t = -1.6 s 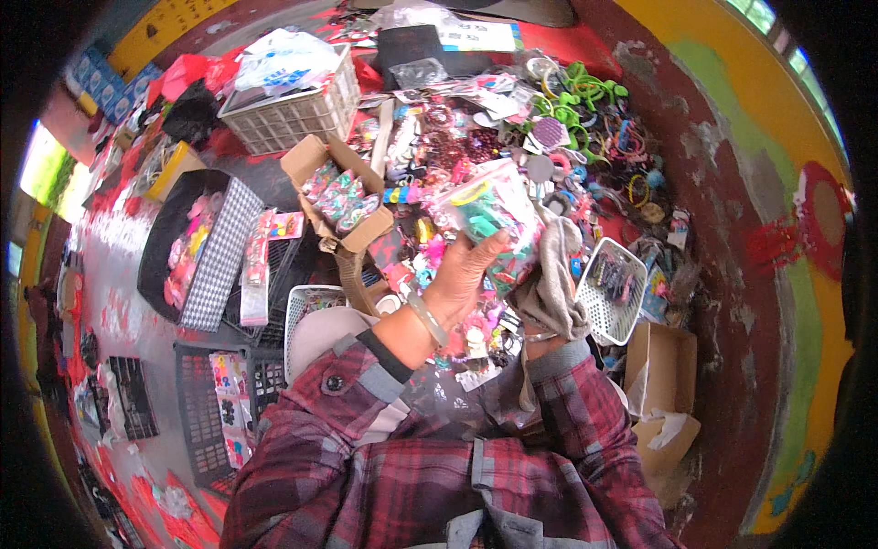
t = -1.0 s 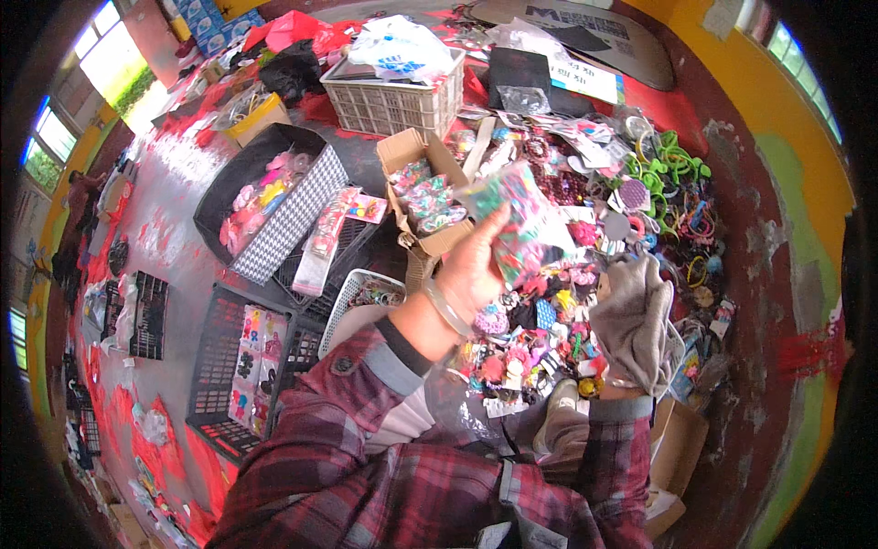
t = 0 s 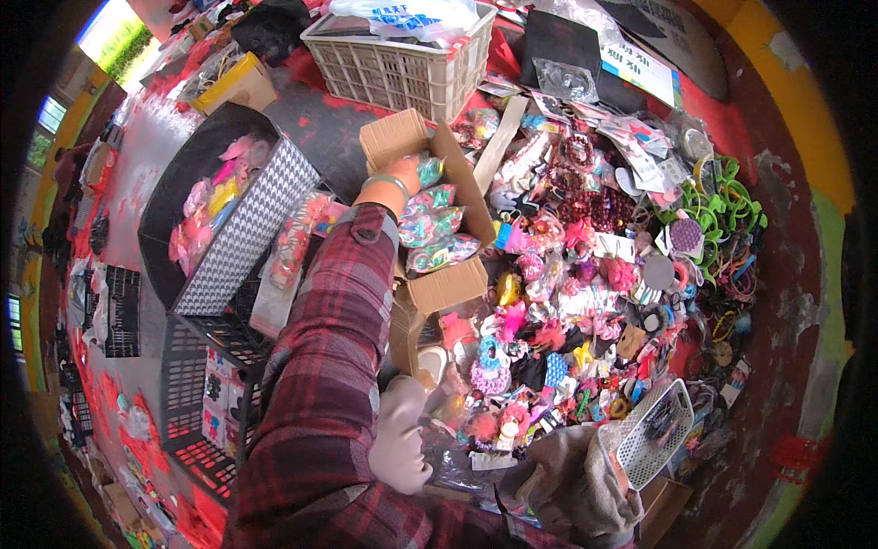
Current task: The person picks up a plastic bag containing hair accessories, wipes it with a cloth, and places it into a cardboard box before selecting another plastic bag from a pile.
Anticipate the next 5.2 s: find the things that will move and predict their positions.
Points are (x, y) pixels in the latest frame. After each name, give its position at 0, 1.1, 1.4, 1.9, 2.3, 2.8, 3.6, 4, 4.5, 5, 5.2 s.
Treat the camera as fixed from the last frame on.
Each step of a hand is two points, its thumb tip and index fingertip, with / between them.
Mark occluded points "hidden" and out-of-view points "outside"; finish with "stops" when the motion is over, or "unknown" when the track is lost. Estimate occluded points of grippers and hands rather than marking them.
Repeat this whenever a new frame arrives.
grey cloth: (573, 483) (577, 548) outside (574, 473) (536, 496) (550, 474) (547, 500) (560, 499) (553, 494) stops
small dark hair clip: hidden hidden hidden hidden hidden (618, 313) (647, 451) (642, 449) (637, 457) stops
left hand: (409, 176)/(412, 164) (572, 313)/(557, 298) (539, 542)/(600, 492) (532, 521)/(567, 508) (510, 529)/(526, 516) (533, 527)/(533, 517) (507, 530)/(527, 524) (519, 530)/(535, 524) (507, 529)/(531, 519) stops
right hand: (600, 442)/(561, 442) (548, 516)/(536, 510) (546, 534)/(553, 521) (599, 444)/(596, 435) (625, 328)/(634, 317) (622, 324)/(625, 318) (644, 452)/(646, 445) (639, 456)/(641, 452) (633, 462)/(631, 463) (634, 466)/(630, 466) (635, 470)/(633, 469)

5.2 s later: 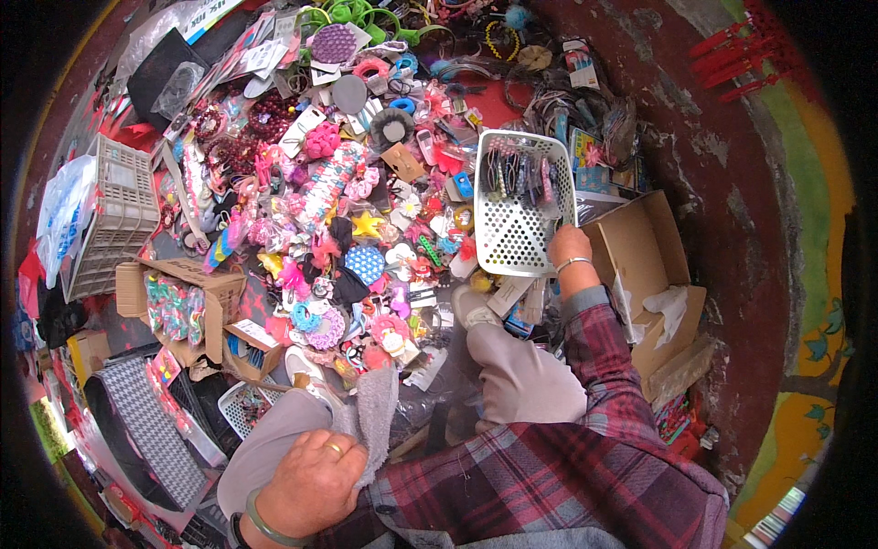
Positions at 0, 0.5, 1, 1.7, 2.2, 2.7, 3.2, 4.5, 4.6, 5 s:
grey cloth: (375, 412) (373, 410) (368, 408) (362, 412) (359, 415) (320, 431) (278, 431) (273, 417) (275, 419) (290, 427)
small dark hair clip: (558, 224) (506, 214) (487, 199) (489, 198) hidden hidden hidden hidden hidden hidden
yellow scrunchie: hidden hidden hidden hidden hidden hidden hidden (278, 254) (266, 268) (276, 308)
long packet of pastel hair ties: (329, 185) (329, 185) (329, 185) (329, 185) (329, 185) (329, 185) (327, 175) (313, 240) stops
left hand: (352, 480)/(359, 458) (353, 477)/(359, 459) (350, 477)/(358, 459) (358, 477)/(360, 464) (364, 482)/(365, 468) (349, 498)/(342, 489) (312, 496)/(311, 484) (295, 488)/(292, 480) (300, 490)/(297, 480) (315, 500)/(311, 489)
right hand: (560, 237)/(561, 237) (507, 223)/(509, 224) (485, 210)/(492, 212) (485, 210)/(493, 212) (489, 206)/(501, 212) (371, 214)/(370, 197) (303, 216)/(296, 194) (329, 254)/(335, 236) (329, 269)/(330, 252) (355, 309)/(346, 297)

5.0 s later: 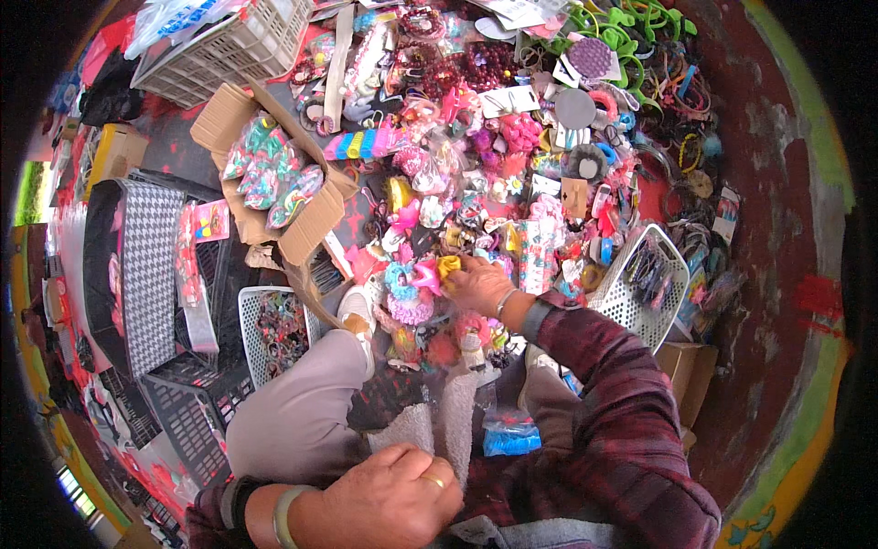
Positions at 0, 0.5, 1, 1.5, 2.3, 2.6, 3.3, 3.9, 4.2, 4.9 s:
grey cloth: (439, 420) (434, 429) (426, 429) (414, 420) (403, 388) (408, 418) (423, 429) (414, 427) (424, 429) (417, 433)
clear zip bag with a few hair accessories: (438, 165) (438, 165) (438, 165) (432, 167) (430, 263) (499, 240) (495, 207) (491, 192) (461, 173) (458, 196)
yellow scrunchie: (450, 269) (474, 303) stops
left hand: (441, 508)/(443, 497) (433, 513)/(444, 493) (426, 517)/(437, 497) (424, 510)/(429, 494) (421, 482)/(420, 468) (425, 505)/(424, 495) (430, 517)/(434, 501) (430, 511)/(425, 504) (437, 513)/(434, 503) (437, 517)/(438, 503)
right hand: (456, 291)/(452, 275) (531, 270)/(525, 270) (470, 292)/(464, 278) (431, 185)/(449, 148) (432, 251)/(425, 233) (511, 245)/(513, 226) (528, 224)/(529, 216) (516, 193)/(506, 189) (505, 169)/(479, 159) (464, 201)/(458, 186)

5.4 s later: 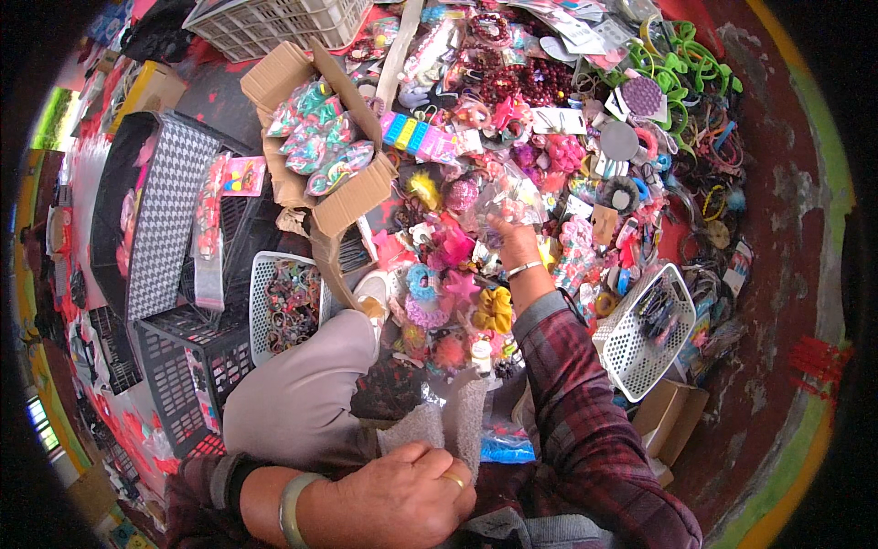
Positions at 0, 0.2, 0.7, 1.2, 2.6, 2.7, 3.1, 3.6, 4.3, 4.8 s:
grey cloth: (444, 423) (446, 421) (446, 419) (450, 424) hidden hidden (495, 496) (476, 505) stops
clear zip bag with a few hair accessories: (503, 206) (504, 204) (488, 209) (485, 218) (615, 463) (619, 467) (602, 468) (604, 470) (616, 467) (622, 469)
left hand: (445, 515)/(452, 499) (445, 515)/(453, 496) (444, 514)/(452, 495) (445, 507)/(457, 487) (610, 464)/(620, 422) (612, 484)/(631, 438) (598, 470)/(614, 437) (579, 470)/(592, 439) (582, 468)/(593, 444) (589, 467)/(596, 442)
right hand: (489, 216)/(497, 201) (496, 211)/(494, 202) (488, 216)/(490, 196) (499, 208)/(488, 201) (658, 447)/(668, 431) (662, 446)/(669, 434) (658, 451)/(662, 438) (677, 455)/(678, 450) (698, 452)/(691, 441) (709, 449)/(699, 442)

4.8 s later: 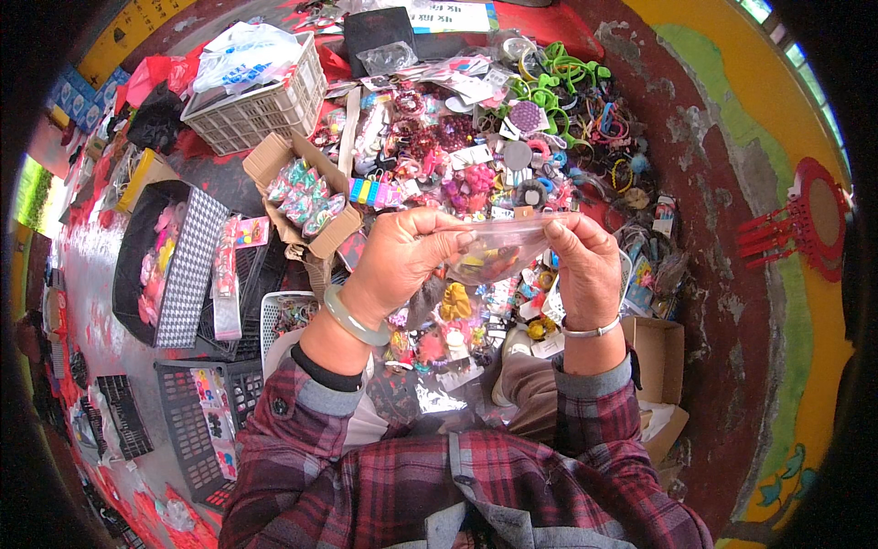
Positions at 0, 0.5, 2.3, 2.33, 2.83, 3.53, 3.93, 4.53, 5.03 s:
grey cloth: (425, 295) (430, 298) hidden hidden hidden hidden hidden hidden (400, 331)
clear zip bag with a few hair accessories: (499, 250) (498, 251) (488, 278) (488, 279) (483, 287) (489, 286) (484, 294) (492, 292) (490, 277)
left hand: (466, 238)/(470, 234) (466, 240)/(470, 235) (481, 270)/(482, 268) (481, 270)/(482, 268) (478, 271)/(478, 270) (484, 279)/(485, 275) (476, 286)/(474, 286) (479, 291)/(479, 284) (468, 265)/(470, 265)
right hand: (555, 224)/(547, 226) (549, 227)/(544, 225) (502, 272)/(505, 264) (502, 272)/(506, 264) (498, 278)/(502, 272) (502, 277)/(510, 273) (499, 290)/(510, 283) (506, 285)/(510, 281) (522, 266)/(529, 263)

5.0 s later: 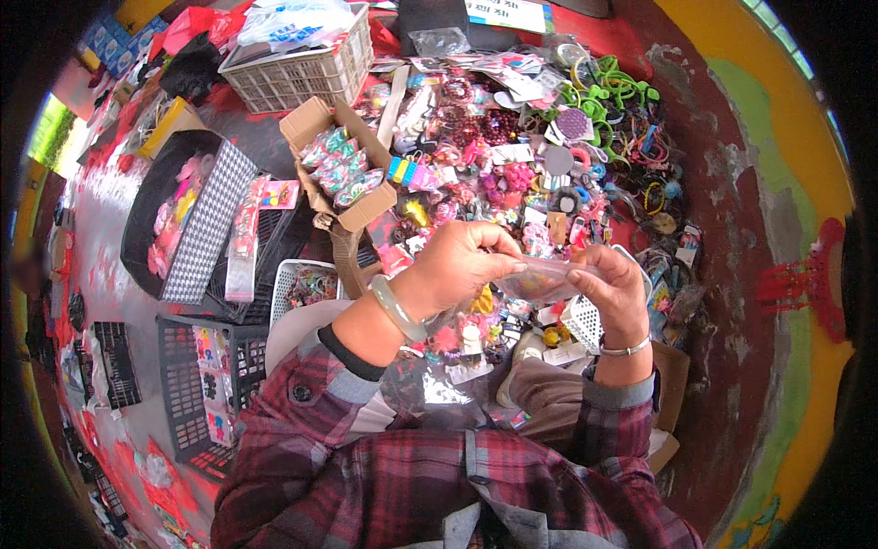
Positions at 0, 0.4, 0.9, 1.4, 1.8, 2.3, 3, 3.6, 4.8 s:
grey cloth: (439, 321) (472, 301) (473, 294) (476, 295) (472, 303) (493, 302) stops
clear zip bag with a few hair accessories: (538, 280) (539, 273) (542, 267) (564, 257) (561, 257) (555, 260) (554, 266) (550, 274) (547, 274)
left hand: (519, 264)/(520, 264) (513, 251)/(513, 248) (515, 243)/(512, 243) (529, 242)/(536, 233) (543, 242)/(551, 231) (538, 234)/(548, 239) (551, 243)/(557, 246) (548, 256)/(552, 252) (546, 243)/(547, 256)
right hand: (569, 274)/(575, 272) (574, 277)/(576, 268) (583, 258)/(586, 259) (616, 241)/(610, 237) (607, 236)/(596, 233) (587, 257)/(578, 237) (585, 254)/(578, 249) (572, 262)/(567, 252) (566, 265)/(563, 257)

